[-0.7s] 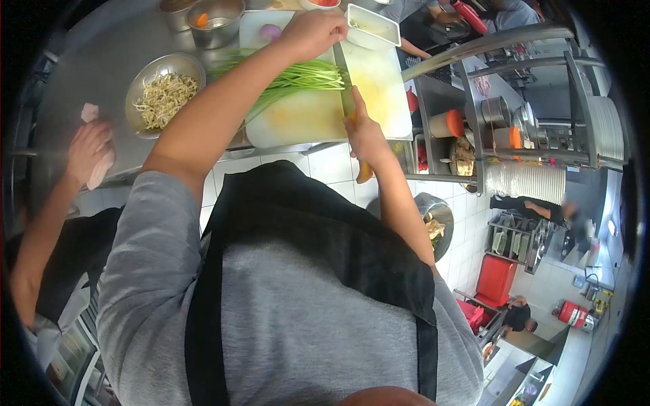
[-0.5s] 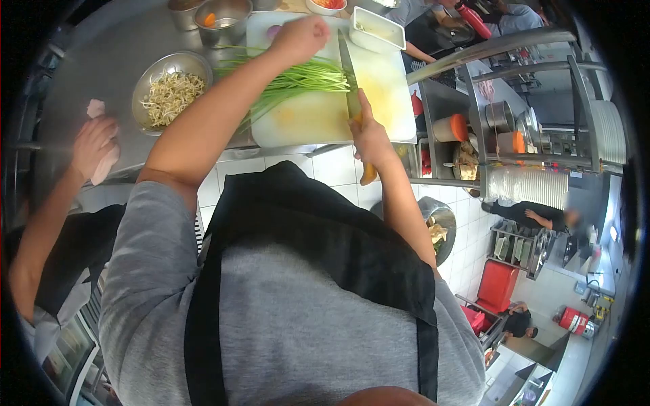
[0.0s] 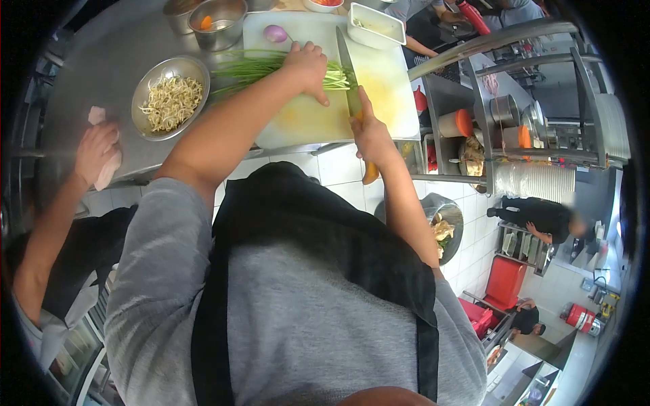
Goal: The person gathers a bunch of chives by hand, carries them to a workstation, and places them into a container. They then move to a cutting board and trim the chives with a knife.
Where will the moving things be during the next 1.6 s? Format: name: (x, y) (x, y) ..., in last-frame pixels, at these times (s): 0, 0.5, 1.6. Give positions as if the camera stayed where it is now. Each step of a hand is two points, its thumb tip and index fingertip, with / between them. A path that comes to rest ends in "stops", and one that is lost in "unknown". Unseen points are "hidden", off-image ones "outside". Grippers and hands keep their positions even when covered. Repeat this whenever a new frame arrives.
bunch of green chives: (286, 71) (279, 77) (276, 81)
left hand: (324, 93)/(321, 62) (324, 82)/(325, 62) (334, 68)/(333, 65)

